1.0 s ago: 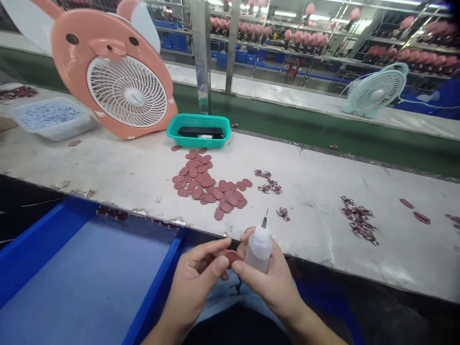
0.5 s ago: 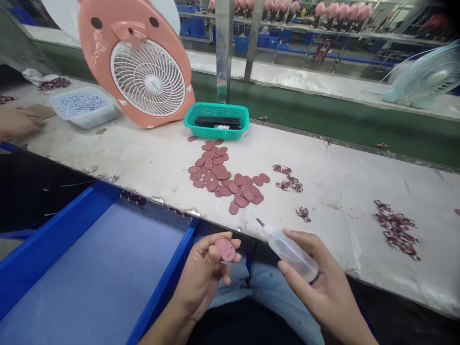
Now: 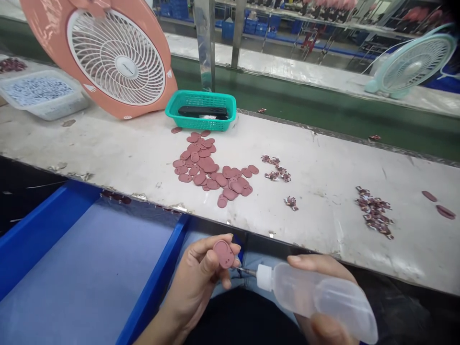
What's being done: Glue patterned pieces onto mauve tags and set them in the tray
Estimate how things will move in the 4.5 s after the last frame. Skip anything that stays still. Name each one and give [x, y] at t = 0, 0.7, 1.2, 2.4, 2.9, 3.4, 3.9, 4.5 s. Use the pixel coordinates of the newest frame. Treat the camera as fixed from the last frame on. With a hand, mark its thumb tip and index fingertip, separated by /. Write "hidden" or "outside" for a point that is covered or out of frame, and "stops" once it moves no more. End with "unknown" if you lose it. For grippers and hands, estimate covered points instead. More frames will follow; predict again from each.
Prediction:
clear glue bottle: [285, 256] [300, 288] [302, 289] [316, 142] [305, 152] stops
mauve oval tag: [224, 254] [223, 254] [222, 254] [211, 233] [217, 241] [224, 250] [232, 261] [236, 261]
small patterned piece: hidden hidden hidden [326, 113] [323, 120] [365, 107] [248, 259] [246, 264]
left hand: [221, 247]/[230, 239] [219, 251]/[228, 240] [219, 250]/[228, 240] [212, 228]/[210, 219] unknown

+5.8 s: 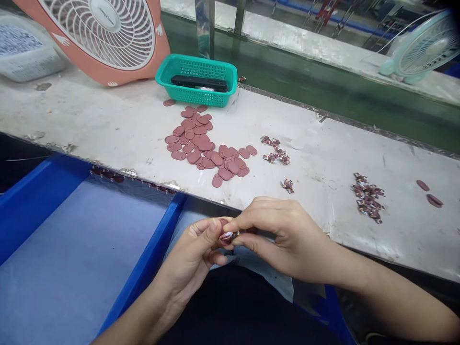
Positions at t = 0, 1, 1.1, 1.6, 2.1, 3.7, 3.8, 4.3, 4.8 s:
clear glue bottle: [308, 132] [308, 132] [308, 132] [308, 132] [308, 132] [308, 132] [308, 132] [300, 133] [309, 141]
mauve oval tag: [224, 230] [219, 233] [219, 234] [215, 238] [199, 209] hidden hidden hidden hidden
mauve oval tag: [217, 180] [217, 180] [217, 180] [217, 180] [217, 180] [217, 180] [217, 180] [218, 183] [205, 219]
small patterned piece: [230, 236] [223, 241] [223, 243] [216, 242] [177, 221] hidden hidden hidden hidden
left hand: [225, 220]/[232, 228] [219, 221]/[227, 233] [218, 222]/[227, 231] [206, 219]/[224, 233] [197, 225]/[192, 224] [117, 183]/[113, 184] [108, 180]/[102, 179] [219, 210]/[226, 190] [196, 221]/[200, 222]
right hand: [235, 237]/[226, 238] [230, 243]/[216, 243] [231, 247]/[214, 236] [224, 245]/[212, 233] [203, 225]/[194, 212] [253, 211]/[245, 204] [280, 186]/[278, 178] [313, 127]/[317, 124] [314, 134]/[289, 144]

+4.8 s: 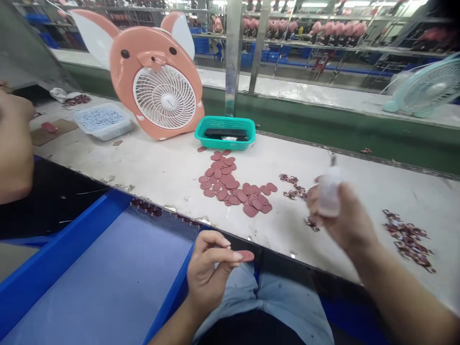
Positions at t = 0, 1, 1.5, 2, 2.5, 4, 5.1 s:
clear glue bottle: [330, 192] [318, 264] [323, 268] [325, 284] [329, 302] [333, 300] [324, 169]
mauve oval tag: [244, 256] [232, 252] [241, 254] [250, 263] [251, 263] [251, 266] hidden
left hand: [235, 257]/[241, 259] [227, 253]/[231, 241] [238, 249]/[243, 242] [247, 261]/[251, 250] [249, 265]/[254, 252] [251, 268]/[253, 254] unknown
right hand: [333, 182]/[311, 186] [298, 264]/[304, 241] [303, 268]/[315, 246] unknown

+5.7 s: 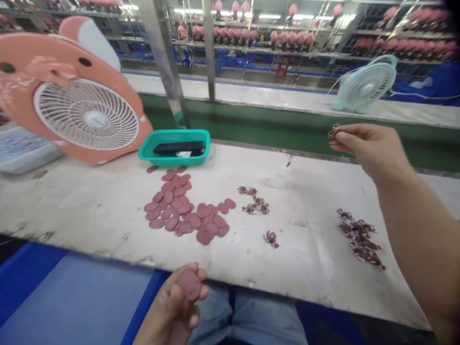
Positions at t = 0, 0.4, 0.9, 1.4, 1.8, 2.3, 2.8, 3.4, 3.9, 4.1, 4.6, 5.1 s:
mauve oval tag: [189, 285] outside outside outside outside outside outside [163, 318] [117, 318] [106, 291] hidden hidden
small patterned piece: [334, 133] [206, 337] outside outside outside outside outside [157, 344] [100, 341] [96, 308] hidden hidden
left hand: [181, 282]/[190, 269] outside/[201, 326] outside outside outside outside outside outside/[155, 318] [114, 340]/[122, 336] [94, 307]/[104, 304] [115, 259]/[111, 260] [115, 258]/[109, 259]
right hand: [334, 133]/[330, 132] outside/[198, 344] outside outside outside outside outside [175, 342]/[158, 344] outside outside [196, 329]/[189, 335] [206, 312]/[197, 319]

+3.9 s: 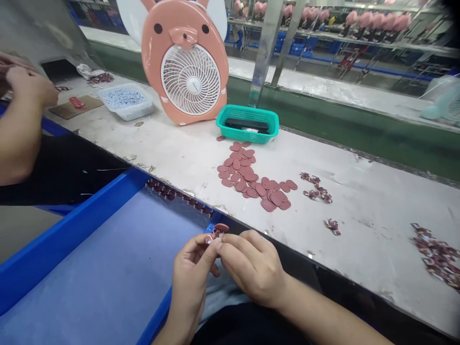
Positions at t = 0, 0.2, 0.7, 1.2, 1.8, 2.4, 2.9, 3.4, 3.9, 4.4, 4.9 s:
clear glue bottle: [352, 172] [352, 172] [352, 172] [352, 172] [352, 172] [355, 172] [311, 237] [307, 240] [385, 290] [360, 291] [361, 295]
mauve oval tag: [221, 228] [192, 215] hidden hidden hidden hidden hidden hidden hidden hidden hidden
mauve oval tag: [268, 205] [268, 205] [268, 205] [268, 205] [268, 205] [271, 224] [273, 244] [269, 251] [258, 240] [263, 248] [261, 250]
small patterned piece: [212, 238] [186, 223] hidden hidden hidden hidden hidden hidden hidden hidden hidden
left hand: [220, 241]/[215, 244] [190, 221]/[187, 224] [175, 202]/[170, 202] [173, 202]/[168, 201] [164, 195]/[156, 188] [258, 232]/[278, 231] [281, 239]/[278, 238] [285, 260]/[282, 243] [265, 232]/[266, 223] [271, 246]/[274, 233] [268, 244]/[272, 232]
right hand: [224, 253]/[219, 249] [219, 293]/[217, 299] [273, 260]/[267, 261] [277, 253]/[273, 254] [353, 223]/[360, 215] [350, 167]/[348, 167] [288, 252]/[293, 237] [292, 239]/[286, 232] [392, 298]/[368, 259] [371, 308]/[346, 263] [366, 305]/[348, 265]

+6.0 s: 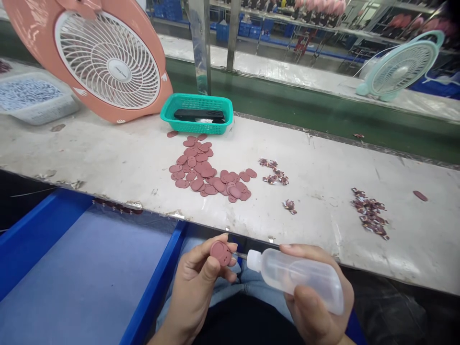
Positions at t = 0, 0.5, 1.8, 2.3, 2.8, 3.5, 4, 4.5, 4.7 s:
clear glue bottle: [298, 276] [300, 247] [263, 203] stops
mauve oval tag: [221, 253] [215, 249] [235, 248] [240, 262] [241, 264] [236, 266] [233, 267] stops
small patterned piece: [289, 206] [289, 206] [298, 218] [258, 254] [250, 260] [245, 270] [239, 274] [238, 271] [236, 266]
left hand: [217, 255]/[224, 238] [214, 247]/[216, 233] [237, 244]/[237, 233] [238, 254]/[245, 259] [239, 255]/[246, 263] [238, 258]/[245, 264] [236, 259]/[241, 262] [232, 256]/[238, 266] [230, 256]/[239, 259]
right hand: [299, 282]/[287, 251] [344, 246]/[291, 228] [298, 222]/[290, 211] [258, 262]/[253, 248] [257, 266]/[246, 262] [253, 272]/[244, 274] [246, 274]/[239, 280] [245, 281]/[231, 270] [248, 285]/[236, 255]

